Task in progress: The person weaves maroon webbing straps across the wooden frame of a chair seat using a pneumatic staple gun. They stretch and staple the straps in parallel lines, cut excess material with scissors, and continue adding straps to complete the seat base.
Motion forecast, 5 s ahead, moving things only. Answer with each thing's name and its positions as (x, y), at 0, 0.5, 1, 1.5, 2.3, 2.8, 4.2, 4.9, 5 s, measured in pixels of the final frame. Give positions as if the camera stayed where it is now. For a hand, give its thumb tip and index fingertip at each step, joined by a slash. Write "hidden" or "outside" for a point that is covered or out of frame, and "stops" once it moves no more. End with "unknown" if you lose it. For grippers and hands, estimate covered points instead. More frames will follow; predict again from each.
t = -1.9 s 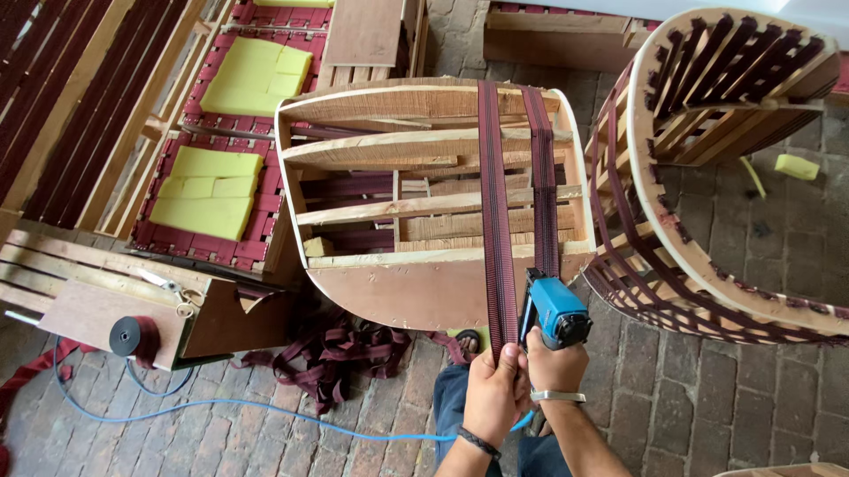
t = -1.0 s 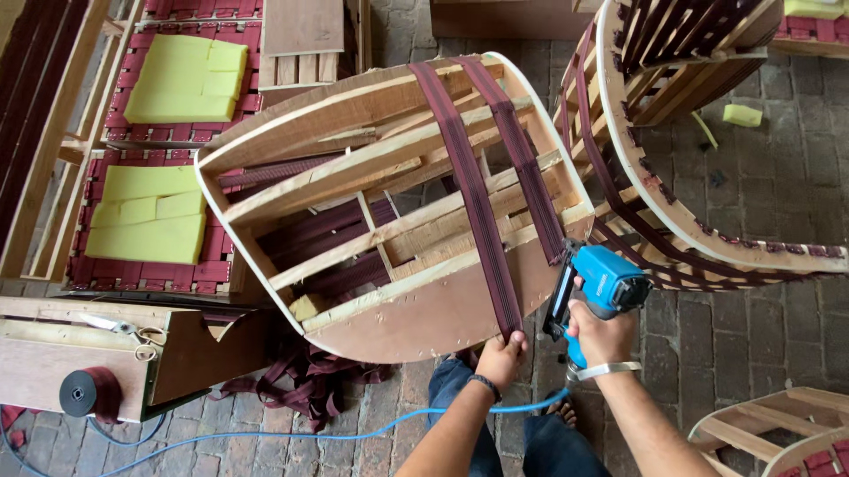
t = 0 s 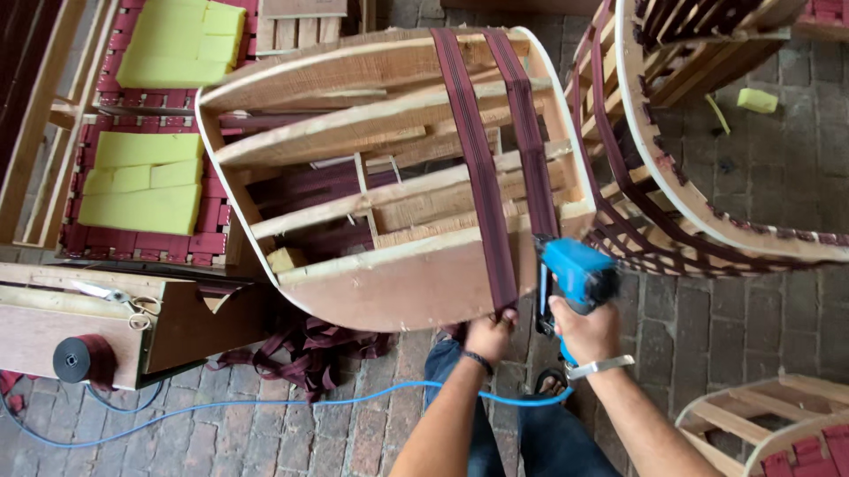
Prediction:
blue pneumatic staple gun: (573, 278) (530, 308) (513, 305) (506, 304) (528, 203) (530, 195) (496, 55) (469, 36) (476, 35)
curved wooden chair frame: (395, 179) (395, 179) (395, 179) (395, 179) (408, 181) (408, 184) (410, 193) stops
long maroon webbing strap: (483, 186) (480, 182) (489, 186) (481, 179) (479, 161) stops
left hand: (510, 311)/(511, 324) (500, 312)/(497, 325) (508, 319)/(507, 328) (493, 314)/(495, 326) (434, 169)/(431, 182) (426, 171)/(425, 180) (418, 175)/(417, 186) (417, 180)/(412, 188) (417, 182)/(413, 190)
right hand: (552, 301)/(554, 289) (517, 329)/(528, 336) (507, 329)/(524, 335) (492, 327)/(499, 342) (508, 225)/(518, 239) (515, 219)/(513, 218) (484, 81)/(490, 85) (460, 59)/(467, 57) (465, 56)/(469, 60)

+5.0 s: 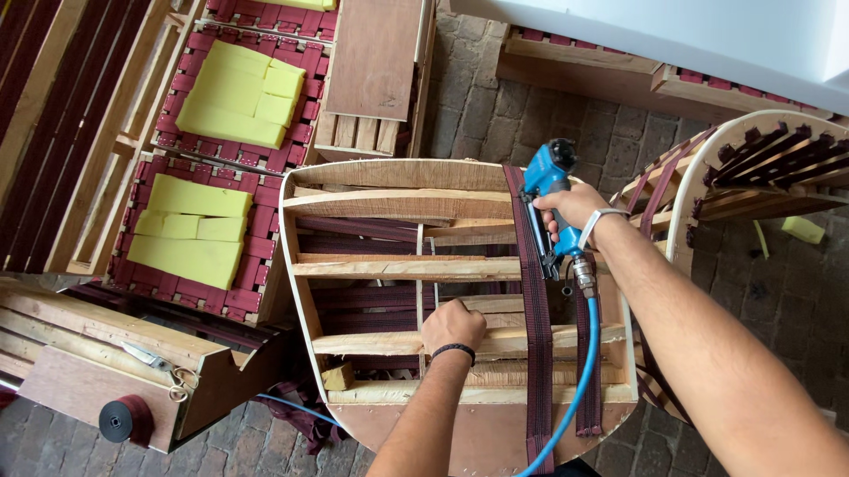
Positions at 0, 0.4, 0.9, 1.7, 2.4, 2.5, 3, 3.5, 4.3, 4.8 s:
blue pneumatic staple gun: (552, 186) (573, 227) (586, 315) (577, 451) (535, 360) (525, 363) (560, 405) (564, 405) (587, 413) (582, 389)
curved wooden chair frame: (455, 298) (463, 302) (450, 342) (416, 425) (406, 464) (408, 468) (410, 466) (411, 445) (449, 322) (457, 310)
left hand: (469, 314)/(463, 315) (480, 250)/(467, 245) (465, 329)/(463, 298) (505, 466)/(475, 429) outside outside outside outside/(469, 459) (494, 246)/(478, 266) (470, 411)/(440, 370)
right hand: (537, 204)/(541, 207) (553, 251)/(555, 252) (572, 343)/(570, 341) (559, 473)/(564, 476) (518, 380)/(524, 384) (509, 382)/(517, 389) (538, 419)/(547, 429) (540, 413)/(547, 421) (568, 428)/(575, 444) (564, 401)/(565, 400)

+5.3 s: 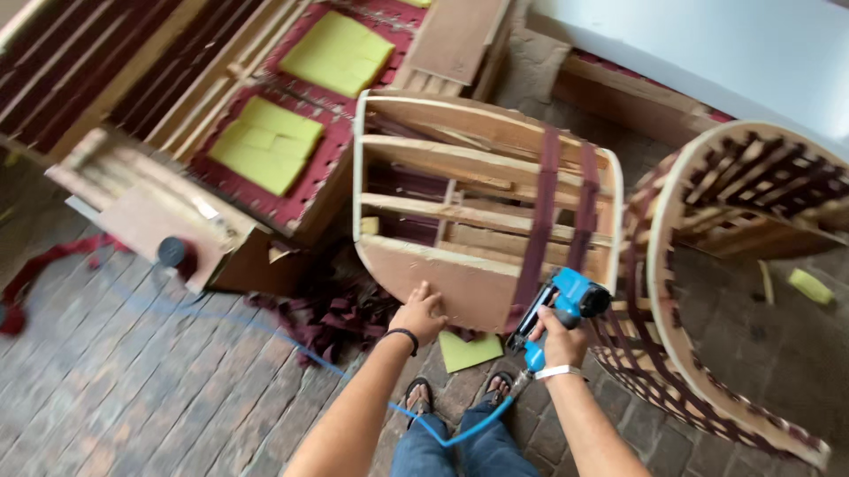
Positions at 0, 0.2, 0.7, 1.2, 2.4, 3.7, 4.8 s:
blue pneumatic staple gun: (564, 305) (518, 294) (277, 295) (140, 259) (204, 208) (150, 230) (150, 230)
large metal scissors: (212, 217) (212, 217) (212, 217) (212, 217) (274, 221) (512, 406) (627, 337)
curved wooden chair frame: (484, 212) (503, 198) stops
long maroon webbing strap: (540, 225) (540, 225) (540, 225) hidden hidden (425, 353) (541, 350)
left hand: (447, 321)/(440, 292) (426, 341)/(426, 323) (288, 369)/(278, 325) (145, 303)/(150, 278) (201, 238)/(206, 222) (407, 348)/(415, 339) (518, 351)/(518, 361)
right hand: (546, 307)/(551, 304) (501, 292)/(505, 296) (315, 290)/(317, 282) (256, 284)/(259, 287) (312, 254)/(320, 253) (518, 415)/(524, 440) (662, 334)/(686, 357)

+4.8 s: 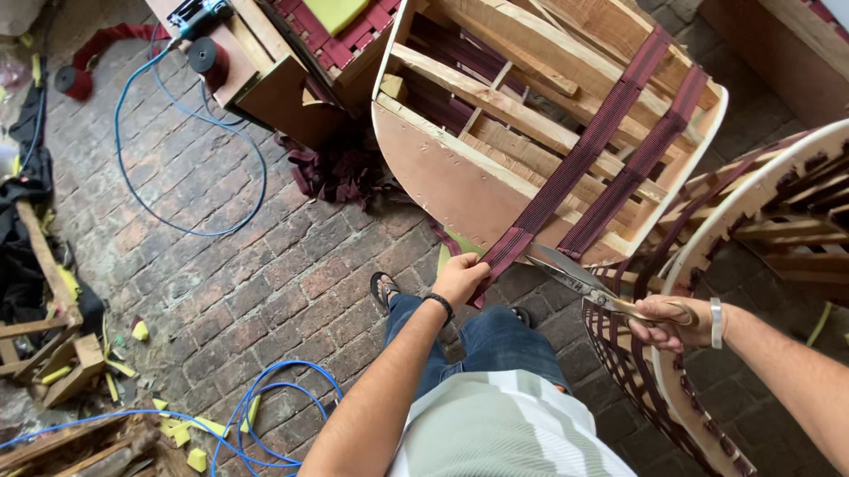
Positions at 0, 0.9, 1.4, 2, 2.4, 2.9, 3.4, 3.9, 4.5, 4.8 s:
large metal scissors: (594, 290) (568, 267) (439, 257) (309, 172) (264, 106) outside outside outside stops
long maroon webbing strap: (497, 262) (498, 265) (306, 189) (170, 193) (143, 160) (173, 80) (236, 117) (202, 32) (241, 116) (210, 203)
left hand: (488, 269)/(484, 278) (485, 281)/(479, 288) (303, 198)/(302, 206) (168, 199)/(167, 193) (141, 165)/(139, 160) (174, 92)/(177, 91) (234, 130)/(239, 131) (205, 46)/(209, 43) (223, 168)/(235, 168) (174, 159)/(182, 144)
right hand: (639, 309)/(651, 339) (594, 306)/(617, 307) (468, 294)/(487, 302) (339, 211)/(344, 221) (297, 144)/(302, 152) (271, 12)/(270, 14) outside (208, 28)/(215, 54) (233, 60)/(225, 70) (242, 164)/(253, 165)

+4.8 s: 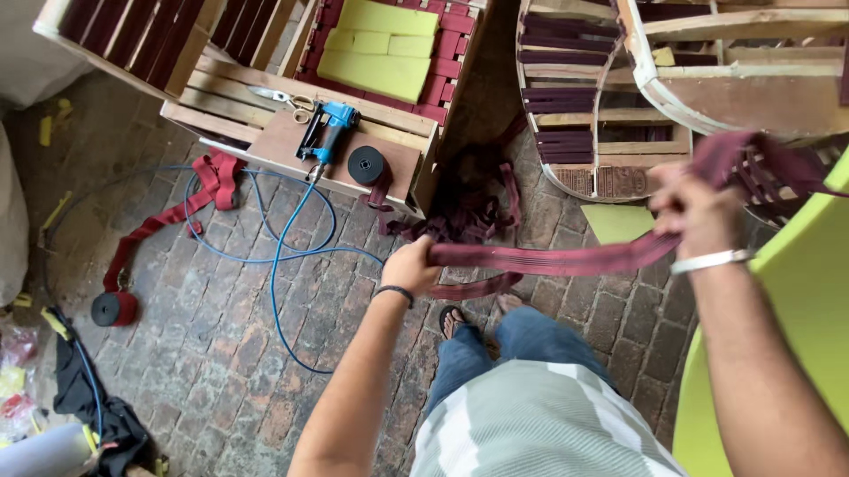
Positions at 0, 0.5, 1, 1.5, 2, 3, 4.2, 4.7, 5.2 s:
long maroon webbing strap: (584, 258) (650, 229) (669, 320) (702, 290) (630, 291) (636, 293) (593, 268) (557, 302) (702, 255)
left hand: (442, 266)/(437, 247) (493, 275)/(496, 268) (650, 303)/(646, 289) (550, 304)/(551, 294) (575, 293)/(579, 285) (533, 287)/(545, 271) (307, 364)/(319, 353) (484, 258)/(479, 231) (712, 227)/(720, 227)
right hand: (672, 173)/(659, 175) (762, 195)/(755, 189) (681, 283)/(671, 271) (750, 240)/(742, 238) (622, 293)/(621, 281) (680, 246)/(676, 236) unknown

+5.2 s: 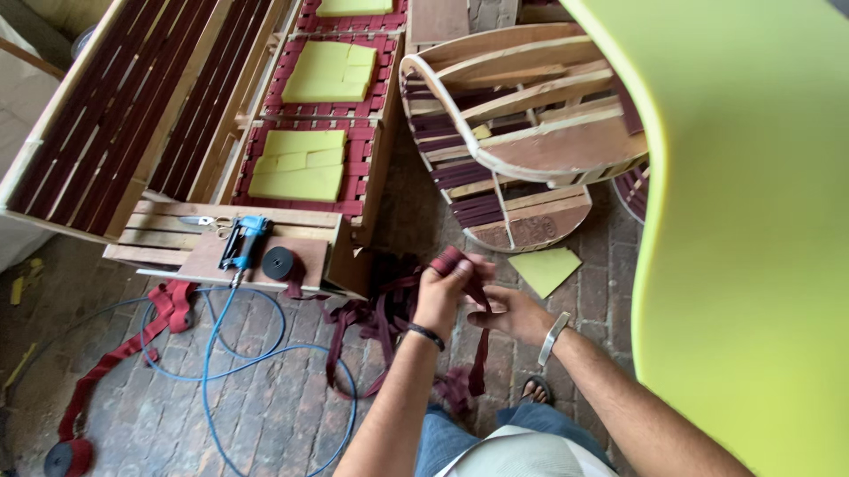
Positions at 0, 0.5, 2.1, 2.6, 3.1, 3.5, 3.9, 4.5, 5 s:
curved wooden chair frame: (524, 126) (524, 126) (524, 126) (524, 126) (571, 131) (573, 140) (577, 148) (580, 200) (568, 267)
long maroon webbing strap: (467, 285) (502, 203) (607, 102) (510, 115) (489, 135) (421, 165) (354, 198) (388, 244) (409, 311)
large yellow foam sheet: (743, 225) (832, 186) outside (796, 85) stops
left hand: (464, 261)/(474, 260) (515, 180)/(515, 171) (625, 80)/(616, 85) (539, 115)/(525, 117) (516, 136)/(506, 136) (445, 158)/(432, 160) (368, 191)/(363, 202) (378, 198)/(372, 195) (385, 228)/(403, 225)
right hand: (472, 319)/(476, 306) (654, 225)/(634, 236) outside (671, 83)/(658, 94) (569, 67)/(575, 38) (580, 81)/(580, 63) (591, 98)/(581, 83) (601, 203)/(605, 179) (611, 358)/(614, 314)

